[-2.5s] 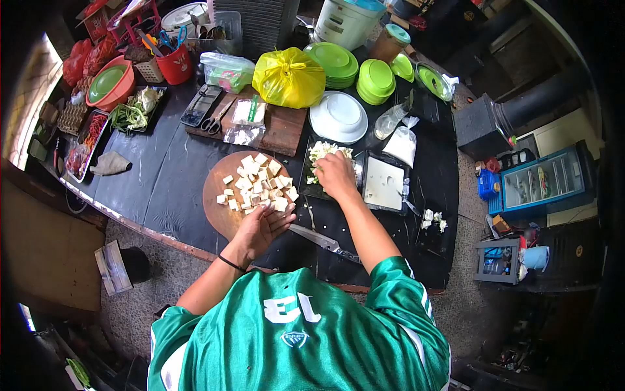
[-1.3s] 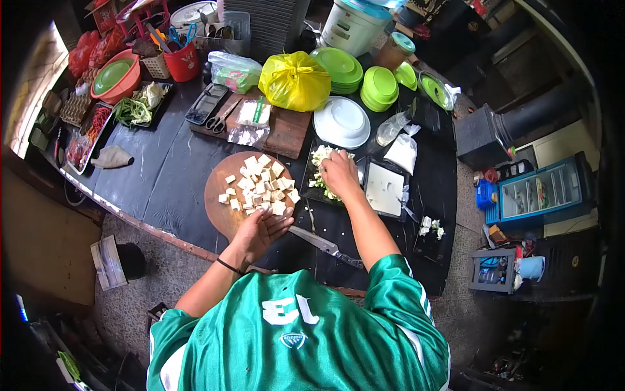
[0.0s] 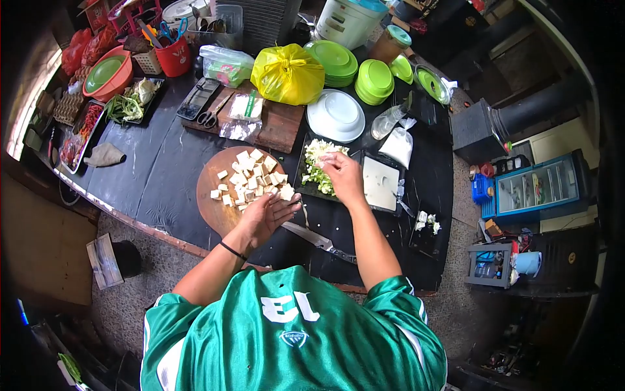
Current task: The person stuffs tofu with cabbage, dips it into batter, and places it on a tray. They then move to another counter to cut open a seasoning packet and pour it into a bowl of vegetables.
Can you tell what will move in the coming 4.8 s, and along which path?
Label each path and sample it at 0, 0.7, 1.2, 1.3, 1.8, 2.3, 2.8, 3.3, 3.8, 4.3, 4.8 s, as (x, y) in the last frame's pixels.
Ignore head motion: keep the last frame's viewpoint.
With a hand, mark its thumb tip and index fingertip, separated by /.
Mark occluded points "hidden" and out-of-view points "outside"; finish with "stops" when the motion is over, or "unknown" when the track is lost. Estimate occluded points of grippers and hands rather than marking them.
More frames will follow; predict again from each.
tofu cube: (286, 193) (298, 193) (299, 194) (299, 194) (299, 196) (301, 195) (300, 196) (298, 197) (296, 197) stops
pinch of chopped cabbage: (321, 161) (303, 189) (303, 190) (302, 191) hidden hidden hidden hidden hidden hidden hidden
left hand: (273, 192)/(289, 195) (289, 193)/(305, 196) (288, 195)/(302, 198) (289, 196)/(300, 199) (289, 197)/(302, 198) (290, 197)/(303, 198) (290, 199)/(302, 199) (292, 200)/(304, 200) (286, 198)/(298, 198) (289, 203)/(297, 201) (285, 199)/(296, 200)
right hand: (321, 163)/(321, 159) (305, 192)/(306, 186) (307, 193)/(307, 188) (306, 196)/(307, 189) (313, 200)/(309, 194) (309, 206)/(313, 198) (310, 203)/(313, 197) (317, 197)/(320, 193) (334, 192)/(333, 195) (327, 193)/(328, 192) (323, 197)/(324, 196)

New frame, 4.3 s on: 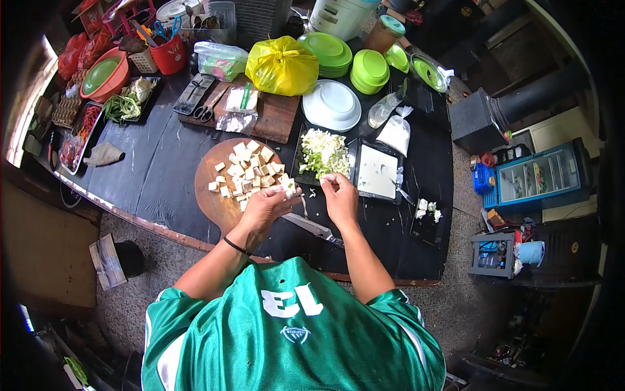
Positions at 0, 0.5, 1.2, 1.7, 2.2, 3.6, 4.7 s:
tofu cube: (288, 186) (289, 186) (261, 189) (262, 189) (262, 191) (268, 184) (297, 194)
pinch of chopped cabbage: hidden hidden hidden hidden hidden (322, 148) (304, 190)
left hand: (286, 191)/(293, 189) (282, 187)/(293, 188) (240, 190)/(258, 191) (242, 190)/(258, 191) (244, 191)/(259, 193) (253, 188)/(266, 192) (288, 194)/(299, 198)
right hand: (324, 180)/(325, 180) (320, 184)/(321, 183) (317, 159)/(317, 153) (325, 155)/(323, 148) (320, 152)/(322, 149) (322, 148)/(325, 147) (307, 191)/(308, 189)

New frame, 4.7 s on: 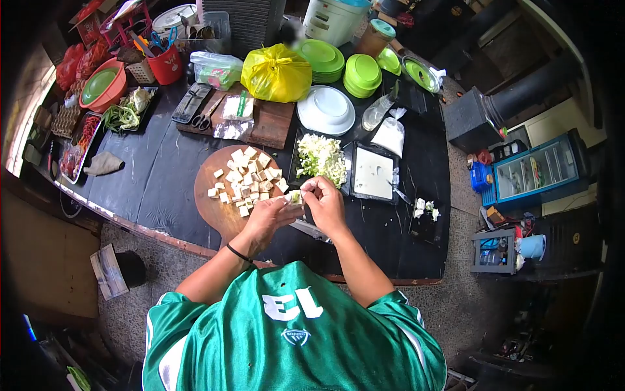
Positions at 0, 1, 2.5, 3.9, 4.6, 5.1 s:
tofu cube: (295, 196) (301, 205) (286, 223) (256, 207) (312, 206) (343, 211)
left hand: (285, 197)/(297, 201) (297, 204)/(303, 205) (273, 228)/(284, 221) (240, 210)/(254, 209) (297, 204)/(313, 207) (332, 207)/(345, 211)
right hand: (304, 194)/(305, 191) (325, 207)/(324, 204) (325, 202)/(327, 198) (283, 172)/(285, 169) (341, 202)/(342, 201) (391, 189)/(393, 188)

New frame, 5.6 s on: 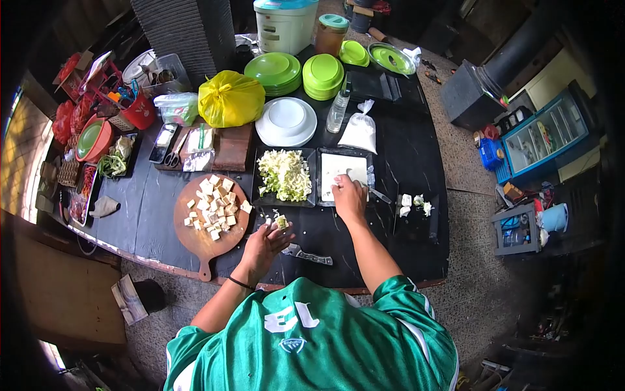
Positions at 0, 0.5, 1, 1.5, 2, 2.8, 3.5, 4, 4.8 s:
tofu cube: (281, 222) (281, 223) (282, 222) (283, 224) (300, 216) (334, 182) (342, 184) stops
left hand: (267, 224)/(285, 222) (266, 224)/(285, 225) (266, 223)/(284, 222) (268, 225)/(286, 225) (283, 216)/(303, 217) (322, 178)/(336, 183) (329, 179)/(342, 184) (329, 179)/(344, 183) (332, 184)/(341, 185)
right hand: (335, 186)/(337, 181) (344, 176)/(347, 174) (327, 183)/(328, 184) (345, 173)/(346, 172) (346, 180)/(348, 178) (359, 171)/(362, 167) (347, 180)/(349, 179) (350, 184)/(349, 177) (346, 190)/(346, 180)

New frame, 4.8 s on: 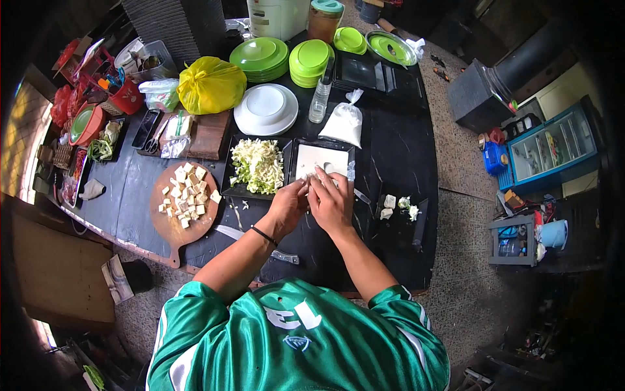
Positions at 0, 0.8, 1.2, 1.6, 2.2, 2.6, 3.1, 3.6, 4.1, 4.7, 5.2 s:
metal spoon: (357, 193) (357, 193) (357, 193) (357, 193) (357, 193) (341, 179) (349, 174) (344, 176) (343, 169) (343, 169) (346, 173)
left hand: (301, 179)/(312, 181) (306, 179)/(313, 181) (307, 183)/(314, 183) (308, 183)/(314, 186) (306, 181)/(311, 182) (311, 181)/(309, 175) (307, 179)/(302, 169) (316, 182)/(318, 179) (320, 188)/(322, 185) (316, 184)/(317, 180) (317, 186)/(314, 178)
right hand: (313, 188)/(314, 177) (316, 187)/(322, 174) (316, 191)/(319, 179) (319, 191)/(324, 179) (346, 179)/(351, 170) (350, 188)/(360, 179) (358, 184)/(362, 181) (335, 182)/(336, 176) (329, 181)/(333, 180) (348, 192)/(362, 184) (357, 194)/(363, 189)

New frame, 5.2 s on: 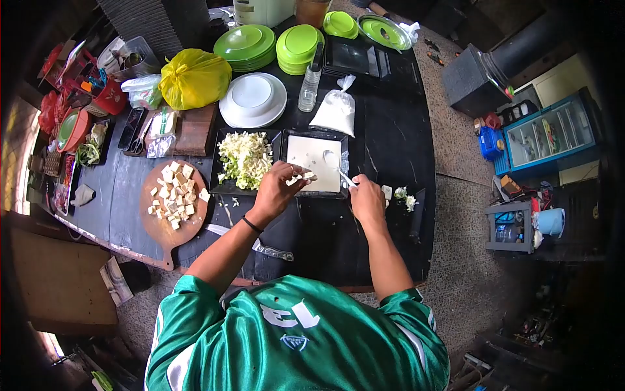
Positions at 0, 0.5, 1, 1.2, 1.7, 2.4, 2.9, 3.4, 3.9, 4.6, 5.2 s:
tofu cube: (304, 176) (297, 170) (300, 167) (304, 164) (307, 160) (298, 154) (307, 155) (306, 162) (300, 163) (306, 161) (315, 165)
metal spoon: (339, 170) (327, 170) (331, 160) (327, 160) (333, 162) (339, 165) (352, 165) (352, 171) (357, 177) (342, 177) hidden
left hand: (308, 182)/(305, 173) (301, 176)/(296, 167) (305, 172)/(297, 165) (309, 171)/(300, 164) (309, 167)/(299, 159) (303, 154)/(296, 156) (309, 160)/(305, 154) (307, 167)/(307, 156) (303, 168)/(301, 159) (307, 162)/(300, 163) (314, 170)/(311, 166)
right hand: (351, 187)/(358, 182) (342, 177)/(343, 174) (361, 171)/(360, 167) (359, 171)/(359, 166) (361, 170)/(360, 167) (361, 175)/(359, 171) (358, 176)/(356, 174) (363, 181)/(359, 180) (367, 178)/(365, 180) (344, 175)/(351, 175) (322, 172)/(327, 167)

